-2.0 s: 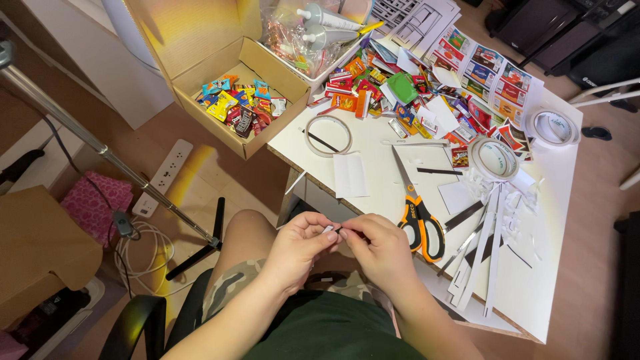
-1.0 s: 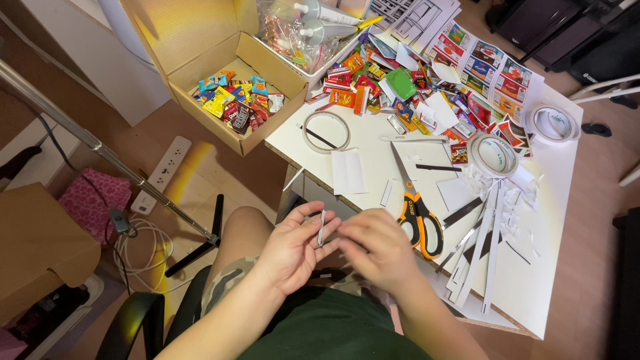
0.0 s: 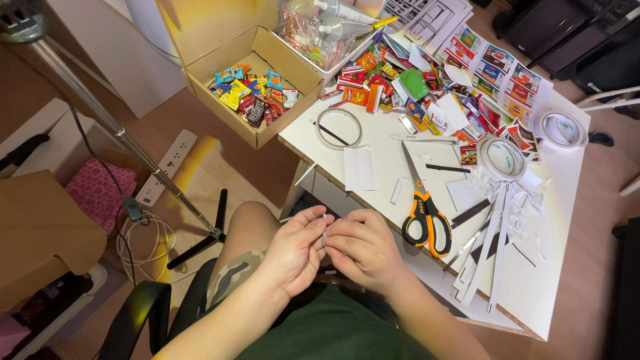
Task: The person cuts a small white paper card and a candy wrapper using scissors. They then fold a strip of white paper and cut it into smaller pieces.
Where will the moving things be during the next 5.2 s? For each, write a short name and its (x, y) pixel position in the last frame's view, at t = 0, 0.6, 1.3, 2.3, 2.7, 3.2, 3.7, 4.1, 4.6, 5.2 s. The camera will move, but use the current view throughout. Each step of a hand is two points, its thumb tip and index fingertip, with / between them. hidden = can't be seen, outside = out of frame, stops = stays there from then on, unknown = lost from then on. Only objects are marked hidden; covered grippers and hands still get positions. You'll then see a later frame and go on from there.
black and white paper strip: (324, 230) (323, 235) (325, 231) (336, 219) (334, 220) (331, 225) (331, 229) (331, 231) (333, 239) (332, 234)
left hand: (323, 220)/(323, 209) (323, 224)/(321, 213) (322, 226)/(322, 211) (327, 226)/(334, 222) (327, 230)/(333, 224) (323, 235)/(330, 233) (324, 239)/(329, 236) (330, 243)/(334, 240) (330, 246)/(331, 227) (333, 244)/(333, 231)
right hand: (326, 245)/(323, 241) (324, 250)/(326, 245) (346, 235)/(343, 228) (335, 231)/(333, 226) (338, 231)/(334, 229) (337, 235)/(334, 232) (335, 238)/(333, 236) (340, 236)/(339, 236) (356, 229)/(357, 232) (344, 235)/(343, 235)

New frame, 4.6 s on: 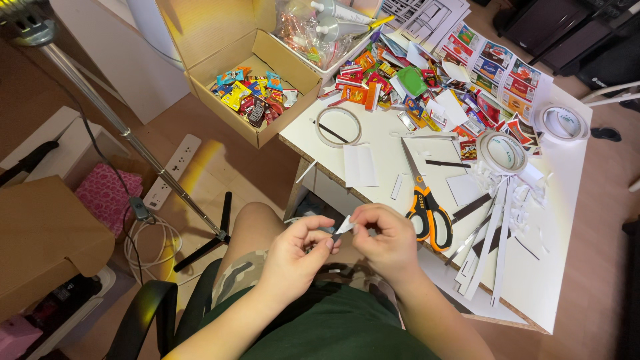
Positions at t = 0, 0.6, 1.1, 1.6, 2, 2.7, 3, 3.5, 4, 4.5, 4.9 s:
black and white paper strip: (335, 235) (333, 230) (332, 231) (333, 231) (334, 237) (327, 234) (331, 238) (330, 242) (334, 241) (328, 246) (326, 249)
white tape backing strip: (345, 225) (338, 218) (335, 221) (333, 222) (337, 225) (370, 205) (343, 215) (335, 220) (351, 225) (334, 222) (333, 225)
left hand: (331, 242)/(333, 223) (334, 240)/(335, 227) (330, 245)/(337, 240) (332, 245)/(339, 237) (333, 246)/(339, 242) (323, 245)/(330, 231) (332, 247)/(340, 229) (329, 252)/(343, 234) stops
right hand: (357, 225)/(358, 227) (344, 230)/(343, 230) (338, 235)/(338, 232) (340, 235)/(337, 228) (344, 233)/(346, 235) (388, 212)/(383, 213) (350, 229)/(350, 230) (346, 234)/(347, 233) (367, 225)/(366, 228) (347, 236)/(348, 229) (346, 237)/(346, 233)

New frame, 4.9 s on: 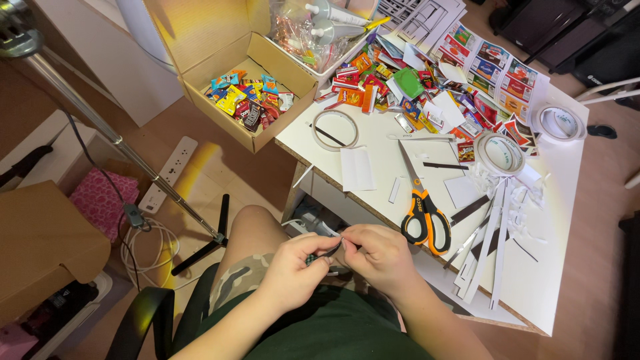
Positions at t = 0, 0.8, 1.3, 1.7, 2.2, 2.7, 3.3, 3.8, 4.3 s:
black and white paper strip: (324, 253) (330, 236) (322, 244) (324, 247) (325, 231) (322, 245) hidden hidden hidden
black and white paper strip: (394, 190) (394, 190) (394, 190) (394, 190) (394, 190) (390, 197) (335, 240) (321, 238) (322, 236)
white tape backing strip: (331, 229) (399, 205) (331, 219) (368, 206) (405, 192) (374, 229) (337, 276) (442, 215) hidden
left hand: (326, 258)/(342, 241) (323, 245)/(331, 232) (329, 244)/(335, 233) (331, 246)/(341, 240) (319, 237)/(330, 223) (321, 237)/(336, 233) (333, 234)/(341, 227) (318, 233)/(328, 226) (319, 232)/(329, 225)
right hand: (344, 241)/(345, 237) (419, 210)/(408, 203) (345, 235)/(342, 230) (349, 236)/(344, 236) (425, 194)/(417, 185) (387, 216)/(393, 209) (342, 258)/(340, 250) (459, 222)/(444, 214) (483, 187)/(473, 189)

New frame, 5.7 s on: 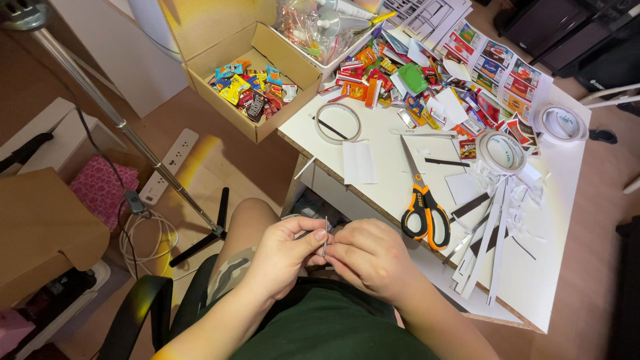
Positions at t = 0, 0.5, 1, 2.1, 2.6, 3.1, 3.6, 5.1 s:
black and white paper strip: (326, 238) (328, 240) (327, 240) (328, 248) (329, 246) (330, 237) (330, 242) (321, 251)
left hand: (324, 233)/(326, 228) (326, 235)/(331, 232) (326, 234)/(330, 231) (327, 244)/(336, 240) (326, 241)/(337, 237) (327, 243)/(333, 244) (327, 249)/(331, 252) (326, 257)/(334, 254)
right hand: (327, 257)/(327, 249) (333, 250)/(330, 246) (329, 257)/(328, 252) (364, 231)/(362, 234) (338, 245)/(339, 243) (348, 242)/(340, 240) (333, 242)/(334, 237) (336, 245)/(335, 245)

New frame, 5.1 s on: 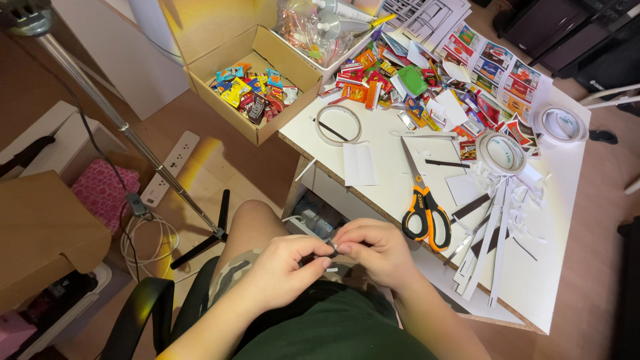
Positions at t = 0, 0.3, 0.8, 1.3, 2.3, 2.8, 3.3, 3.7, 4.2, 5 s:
black and white paper strip: (322, 253) (322, 251) (322, 248) (327, 249) (328, 248) (326, 248) (328, 236) (327, 239) (329, 242) (321, 248)
left hand: (327, 260)/(335, 256) (326, 257)/(336, 244) (324, 254)/(336, 237) (325, 256)/(337, 244) (323, 256)/(336, 244) (320, 252)/(335, 242) (330, 244)/(332, 235) (327, 249)/(333, 244) stops
right hand: (337, 247)/(336, 248) (349, 232)/(349, 241) (343, 236)/(344, 234) (344, 242)/(343, 240) (341, 246)/(342, 247) (343, 243)/(339, 244) (337, 238)/(336, 231) (338, 243)/(336, 242) (337, 245)/(335, 237) (342, 238)/(332, 239)

